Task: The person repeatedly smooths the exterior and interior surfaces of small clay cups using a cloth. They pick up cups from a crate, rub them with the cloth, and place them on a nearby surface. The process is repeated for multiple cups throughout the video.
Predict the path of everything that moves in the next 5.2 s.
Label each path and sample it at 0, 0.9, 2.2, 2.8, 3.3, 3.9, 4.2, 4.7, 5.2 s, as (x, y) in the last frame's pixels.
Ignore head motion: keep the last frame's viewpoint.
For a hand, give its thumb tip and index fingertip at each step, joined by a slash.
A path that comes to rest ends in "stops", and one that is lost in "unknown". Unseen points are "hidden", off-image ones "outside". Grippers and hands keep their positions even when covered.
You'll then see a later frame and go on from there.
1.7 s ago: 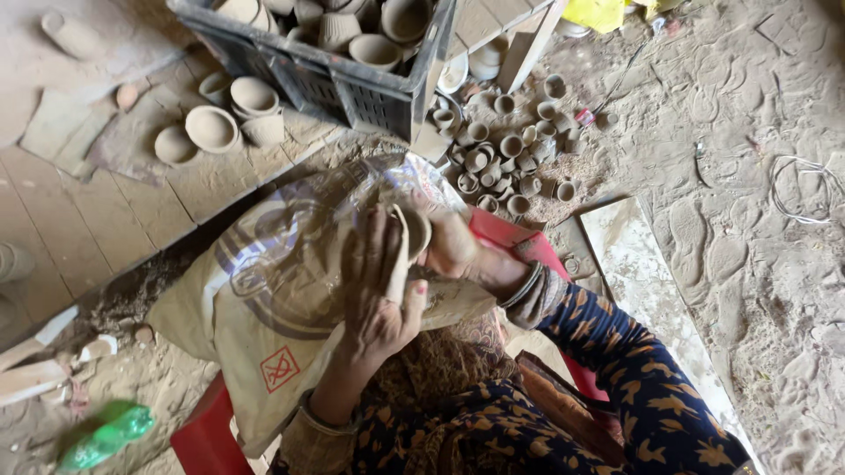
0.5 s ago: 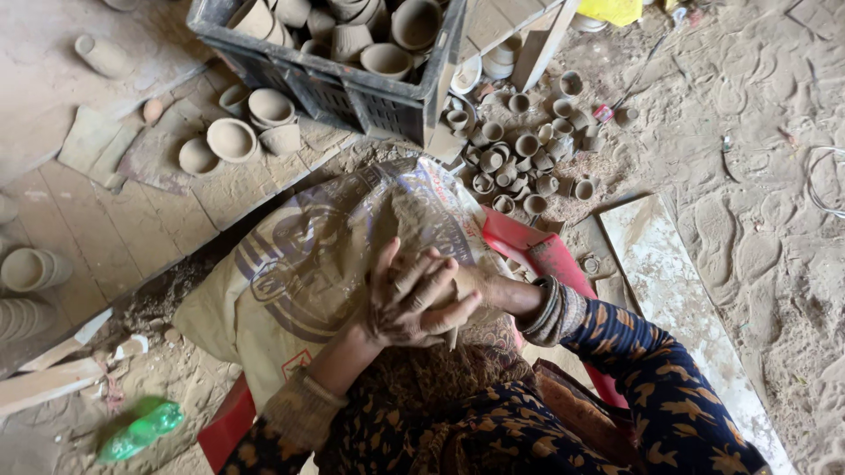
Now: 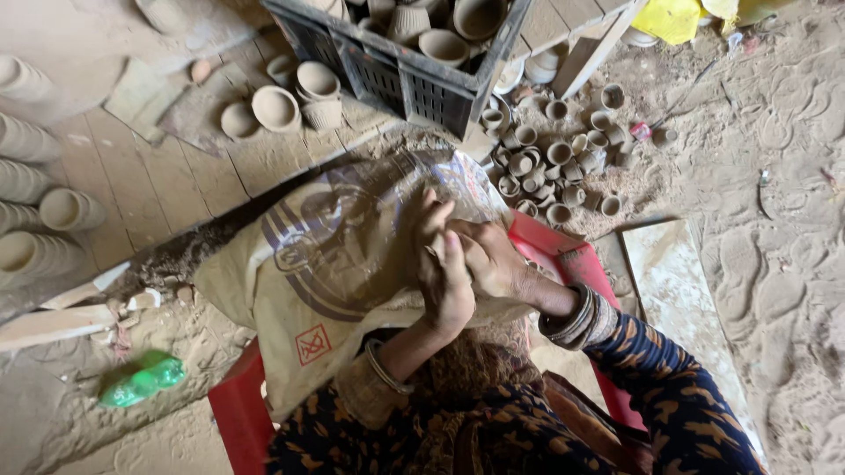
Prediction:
small ribbed clay cup: (465, 255) (443, 260) (456, 238) (467, 261) (467, 250) (467, 235) (476, 235) (472, 225) (467, 219)
beige smoothing cloth: (437, 249) (428, 269) (418, 223) (444, 277) (419, 261) (396, 246) (411, 234) (452, 257) (439, 243)
left hand: (447, 239)/(450, 205) (420, 221)/(437, 211) (433, 208)/(448, 191) (440, 248)/(449, 223) (489, 274)/(488, 240) (377, 225)/(386, 212) (422, 235)/(413, 221) (464, 251)/(466, 241) (469, 268)/(466, 247)
right hand: (456, 244)/(449, 234) (437, 261)/(436, 221) (457, 246)/(460, 240) (449, 245)/(446, 243) (440, 265)/(433, 259) (492, 212)/(454, 216) (487, 196)/(452, 213) (473, 221)/(457, 213) (464, 218)/(448, 202)

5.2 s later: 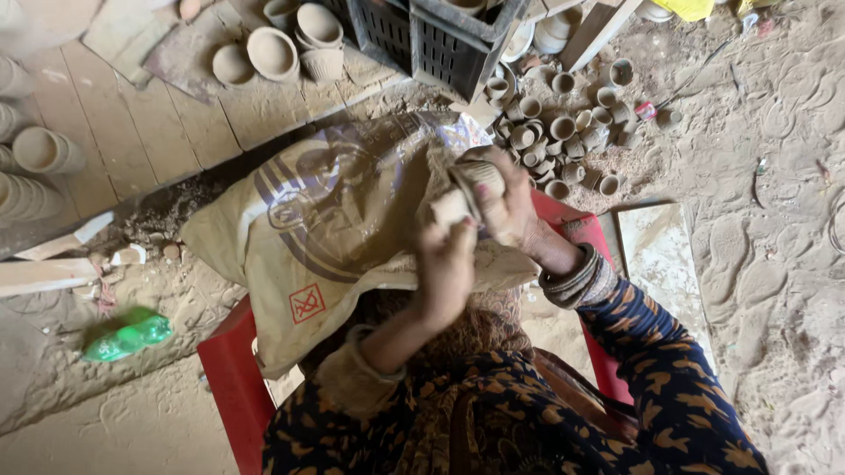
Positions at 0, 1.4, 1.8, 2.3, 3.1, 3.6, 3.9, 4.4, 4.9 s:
small ribbed clay cup: (479, 186) (472, 208) (479, 186) (473, 207) (491, 189) (477, 205) (476, 213) (479, 210) (495, 223)
beige smoothing cloth: (449, 208) (413, 178) (466, 209) (457, 247) (397, 191) (416, 194) (426, 196) (444, 199) (482, 209)
left hand: (478, 236)/(476, 214) (460, 224)/(468, 210) (474, 232)/(471, 221) (460, 203)/(467, 209) (395, 195)/(396, 178) (478, 228)/(479, 220) (480, 221)/(476, 215) (450, 210)/(450, 194) (489, 211)/(488, 196)
right hand: (476, 184)/(460, 167) (474, 187)/(460, 180) (475, 196)/(467, 181) (457, 191)/(452, 174) (516, 152)/(470, 171) (459, 199)/(462, 182) (462, 199)/(461, 182) (465, 175)/(460, 170) (446, 231)/(441, 196)

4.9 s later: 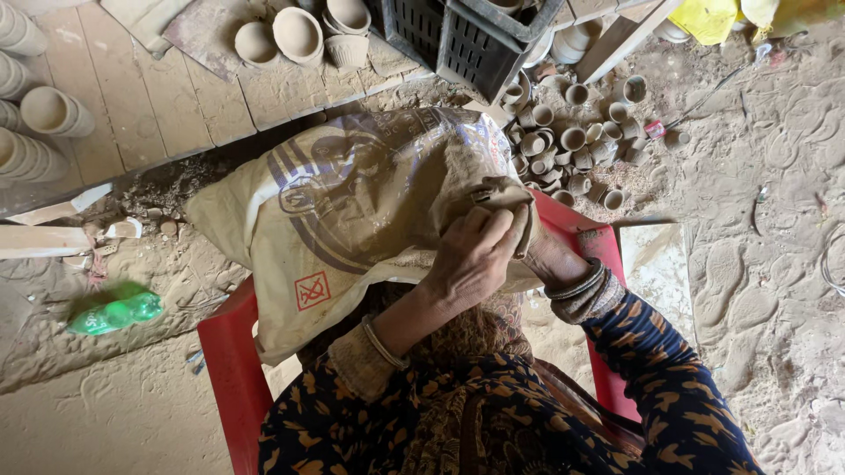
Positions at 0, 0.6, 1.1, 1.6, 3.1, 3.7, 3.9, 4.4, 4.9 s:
small ribbed clay cup: (512, 222) (509, 205) (499, 203) (474, 196) (487, 209) (467, 204) (489, 207) (508, 190) (447, 188)
beige smoothing cloth: (502, 206) (409, 187) (458, 207) (462, 211) hidden (458, 207) (445, 203) (410, 191) (417, 179)
left hand: (509, 208)/(509, 194) (417, 205)/(418, 184) (500, 236)/(505, 223) (480, 220)/(489, 214) (485, 219)/(485, 213) (475, 216)/(479, 211) (486, 215)/(485, 212) (410, 202)/(411, 184) (387, 188)/(395, 163)
right hand: (463, 226)/(459, 191) (492, 229)/(483, 198) (507, 184)/(486, 182) (489, 171)/(467, 170) (472, 191)/(466, 175) (479, 172)/(469, 185) (472, 190)/(470, 176) (535, 145)/(486, 157) (460, 197)/(461, 164)

